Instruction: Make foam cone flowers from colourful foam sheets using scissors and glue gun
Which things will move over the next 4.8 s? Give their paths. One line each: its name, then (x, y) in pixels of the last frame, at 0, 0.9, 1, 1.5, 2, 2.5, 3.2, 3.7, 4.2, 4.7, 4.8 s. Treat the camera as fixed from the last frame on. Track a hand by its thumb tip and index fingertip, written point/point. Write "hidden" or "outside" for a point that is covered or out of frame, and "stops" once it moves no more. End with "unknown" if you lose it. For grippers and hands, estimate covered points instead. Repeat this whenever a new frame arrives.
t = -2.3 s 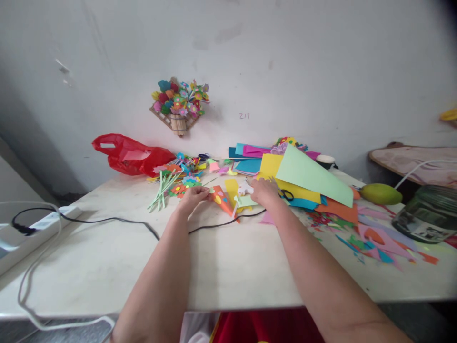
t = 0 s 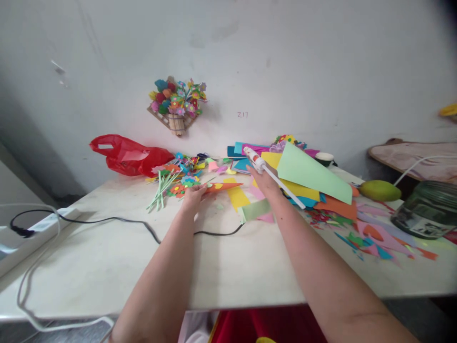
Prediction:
orange decorated foam cone: (220, 187) (218, 190) (218, 190) (220, 189) (218, 183) (219, 192) (225, 197) stops
white hot glue gun: (255, 160) (236, 175) (236, 176) (240, 175) (242, 174) (237, 179) stops
small folded light green sheet: (255, 211) (260, 232) stops
left hand: (210, 184)/(207, 189) (212, 187)/(210, 186) (211, 187)/(209, 186) (220, 183)/(216, 185) (208, 183)/(207, 184) (209, 185)/(206, 186) (212, 180)/(209, 187) (216, 182)/(214, 186) stops
right hand: (249, 166)/(254, 167) (227, 185)/(232, 187) (229, 187)/(233, 189) (232, 184)/(236, 187) (232, 183)/(237, 185) (229, 189)/(236, 194) stops

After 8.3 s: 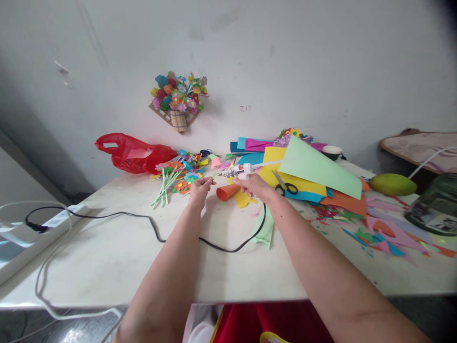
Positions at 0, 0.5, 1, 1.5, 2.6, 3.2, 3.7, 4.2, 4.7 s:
orange decorated foam cone: (226, 192) (226, 192) (226, 192) (231, 191) (228, 183) (235, 186) (237, 186) (228, 174) (216, 170)
white hot glue gun: (241, 171) (241, 171) (245, 168) (251, 165) (258, 165) (264, 162) (268, 160) (266, 159) (241, 173)
thin light green stem: (214, 176) (215, 176) (215, 176) (214, 176) (202, 184) (202, 184) (202, 183) (203, 183) (196, 186)
left hand: (215, 177)/(214, 182) (216, 177)/(215, 182) (216, 177)/(214, 182) (225, 188)/(223, 189) (218, 183)/(217, 180) (224, 184)/(223, 181) (228, 191)/(226, 191) (219, 181)/(218, 179) (209, 178)/(208, 175)
right hand: (231, 181)/(242, 187) (231, 181)/(242, 187) (235, 175)/(243, 181) (241, 171)/(246, 176) (246, 170)/(250, 171) unknown

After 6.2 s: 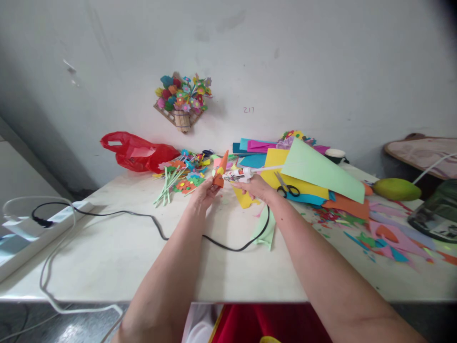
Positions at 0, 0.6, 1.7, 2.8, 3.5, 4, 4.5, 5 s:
orange decorated foam cone: (221, 170) (221, 170) (221, 169) (216, 161) (228, 166) (232, 167) (233, 169) (232, 172)
white hot glue gun: (240, 175) (241, 175) (241, 176) (224, 186) (226, 193) stops
thin light green stem: (199, 186) (199, 186) (200, 186) (198, 176) (197, 187) (197, 188) (197, 188) hidden
left hand: (213, 179)/(214, 173) (213, 178)/(213, 174) (213, 179)/(213, 173) (209, 171)/(207, 171) (223, 174)/(223, 174) (227, 175)/(227, 177) (228, 176)/(228, 177) (225, 179)/(224, 174)
right hand: (231, 185)/(235, 184) (232, 186)/(237, 185) (231, 186)/(236, 184) (233, 192)/(230, 185) (235, 179)/(233, 182) (232, 175)/(231, 176) (232, 176)/(232, 177) (237, 172)/(235, 174)

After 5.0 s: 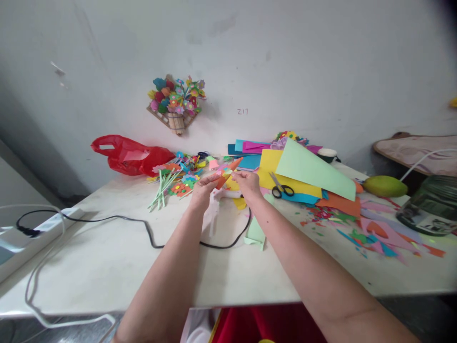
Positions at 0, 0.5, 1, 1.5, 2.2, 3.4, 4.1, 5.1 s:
orange decorated foam cone: (226, 173) (226, 177) (228, 177) (228, 176) (227, 174) (227, 173) (227, 173) (224, 186)
left hand: (220, 181)/(219, 176) (217, 182)/(216, 176) (218, 181)/(218, 176) (218, 181)/(218, 175) (218, 181)/(217, 174) (218, 182)/(218, 174) (218, 182)/(217, 175) (210, 180)/(214, 180)
right hand: (231, 173)/(229, 176) (233, 175)/(230, 180) (230, 176)/(230, 183) (228, 178)/(228, 183) (227, 180)/(228, 184) (226, 181)/(226, 186) (225, 184)/(224, 186) (244, 172)/(243, 177)

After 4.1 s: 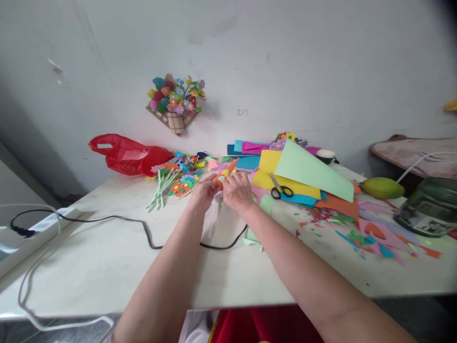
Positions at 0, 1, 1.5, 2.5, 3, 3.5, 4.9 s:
orange decorated foam cone: (226, 173) (223, 186) (223, 185) (224, 180) (221, 182) (223, 182) (220, 177)
left hand: (217, 182)/(216, 175) (210, 181)/(213, 180) (209, 177)/(210, 175) (210, 177)/(207, 181) (216, 181)/(211, 182) (210, 176)/(208, 185) unknown
right hand: (224, 184)/(224, 186) (243, 173)/(243, 177) (237, 178)/(242, 182) stops

